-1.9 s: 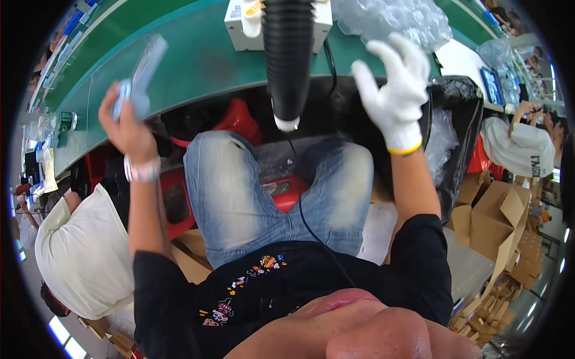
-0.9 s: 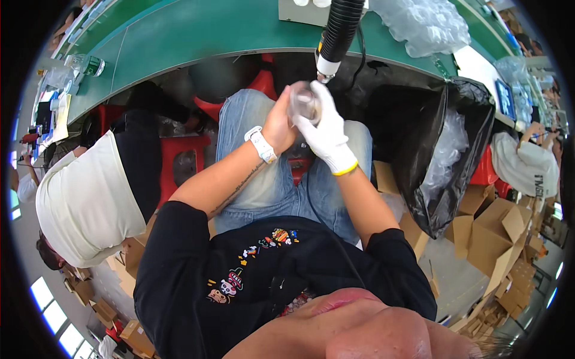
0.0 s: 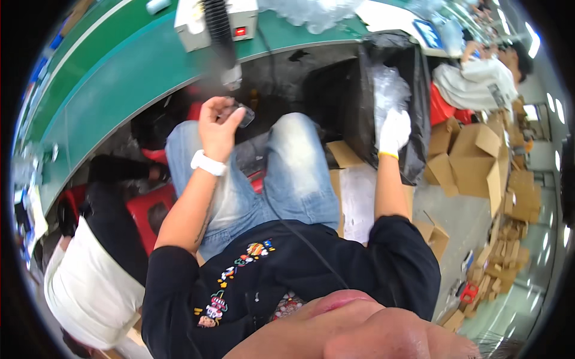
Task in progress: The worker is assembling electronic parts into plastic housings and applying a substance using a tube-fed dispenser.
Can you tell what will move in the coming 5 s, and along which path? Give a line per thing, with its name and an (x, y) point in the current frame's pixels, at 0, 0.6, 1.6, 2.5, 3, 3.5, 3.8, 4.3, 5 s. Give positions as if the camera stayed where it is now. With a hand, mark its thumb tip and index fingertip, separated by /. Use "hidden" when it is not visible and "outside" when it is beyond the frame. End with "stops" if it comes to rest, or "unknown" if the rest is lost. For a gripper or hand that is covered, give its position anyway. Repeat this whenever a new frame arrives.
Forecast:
clear plastic cover: (237, 112) (242, 94) (292, 99) (301, 98) stops
left hand: (245, 111)/(231, 101) (214, 151)/(208, 141) (165, 46)/(146, 40) (157, 50)/(138, 46) (155, 50)/(131, 43) (155, 49)/(135, 44) (155, 49)/(135, 44) (158, 49)/(140, 43) (163, 48)/(141, 45)
right hand: (391, 112)/(399, 112) (231, 121)/(229, 99) (292, 108)/(294, 97) (306, 107)/(308, 94) (302, 107)/(305, 97) unknown

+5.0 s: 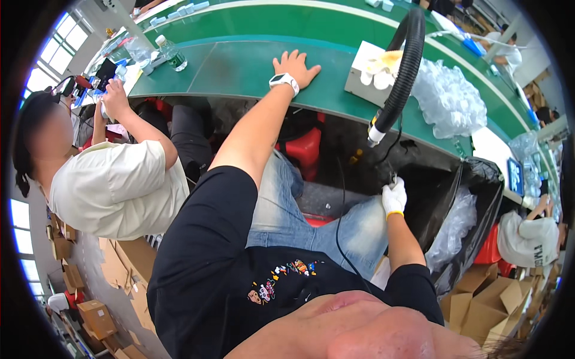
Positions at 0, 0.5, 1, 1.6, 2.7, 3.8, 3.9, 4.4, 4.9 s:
clear plastic cover: (392, 180) (425, 134) (425, 118) (424, 117) (425, 117) hidden hidden (424, 118) (422, 119)
right hand: (388, 186)/(395, 178) (412, 127)/(425, 122) (412, 111)/(422, 110) stops

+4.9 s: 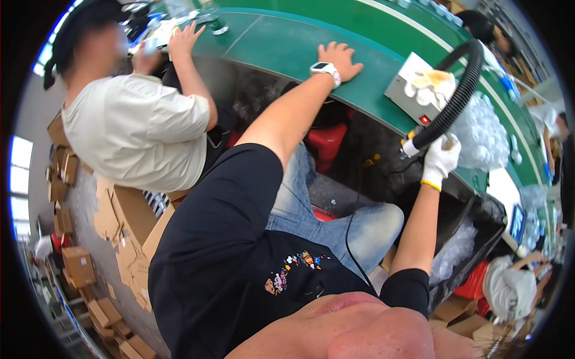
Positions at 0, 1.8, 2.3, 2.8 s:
left hand: (359, 67)/(350, 49) (361, 67)/(352, 50) (460, 95)/outside unknown

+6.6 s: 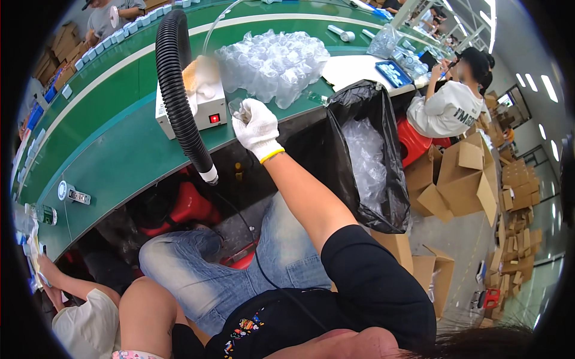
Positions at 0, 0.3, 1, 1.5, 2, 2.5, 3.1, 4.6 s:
clear plastic cover: (240, 111) (237, 111) (239, 117) (243, 117) (246, 117) (252, 117) (221, 194) (204, 224)
light blue handheld fan: (74, 193) (74, 193) (74, 193) (74, 193) (74, 193) (71, 187) (197, 189) (203, 222)
right hand: (237, 114)/(243, 108) (232, 114)/(239, 107) (237, 116)/(243, 108) (244, 112)/(249, 106) (239, 114)/(245, 105) (251, 124)/(257, 112) (236, 191)/(230, 184) (234, 224)/(223, 191)

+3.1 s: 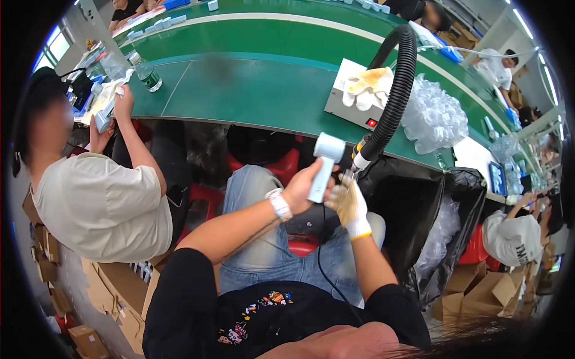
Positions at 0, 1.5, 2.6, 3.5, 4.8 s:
clear plastic cover: (343, 182) (336, 195) (312, 42) (336, 37) (336, 37)
light blue handheld fan: (324, 164) (319, 192) (307, 47) (337, 47) (337, 47)
clear plastic cover: hidden hidden hidden (334, 176) (341, 197)
small clear plastic bag: hidden hidden hidden (334, 173) (435, 200)
left hand: (313, 157)/(331, 166) (319, 184)/(320, 171) (296, 62)/(292, 48) (326, 161)/(338, 158) (331, 177)/(334, 176)
right hand: (343, 188)/(340, 179) (332, 211)/(343, 181) (433, 147)/(442, 140) (325, 182)/(340, 163) (441, 211)/(425, 200)

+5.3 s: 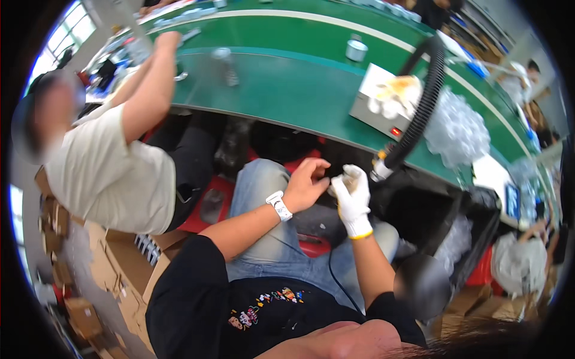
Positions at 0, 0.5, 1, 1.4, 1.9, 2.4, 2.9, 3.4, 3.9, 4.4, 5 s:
clear plastic cover: (342, 184) (348, 199) (353, 206) (363, 206) (346, 192) (336, 257) (340, 231) (325, 39) (330, 188) (333, 265) (336, 249)
light blue handheld fan: (226, 66) (231, 57) (338, 163) (356, 186) (337, 177) (323, 254) (321, 226) (317, 41) (306, 183) (321, 263) (323, 247)
left hand: (323, 177)/(321, 165) (238, 67)/(223, 65) (347, 164)/(349, 157) (358, 187)/(353, 168) (339, 167)/(335, 148) (321, 264)/(329, 260) (320, 230)/(325, 217) (318, 44)/(312, 38) (301, 182)/(297, 171) (323, 275)/(326, 274) (325, 258)/(327, 255)
right hand: (334, 186)/(346, 170) (339, 211)/(352, 182) (346, 215)/(355, 192) (359, 211)/(370, 194) (368, 193)/(353, 184) (329, 267)/(326, 253) (349, 230)/(352, 215) (427, 112)/(433, 99) (368, 211)/(374, 186) (327, 269)/(328, 260) (327, 257)/(327, 248)

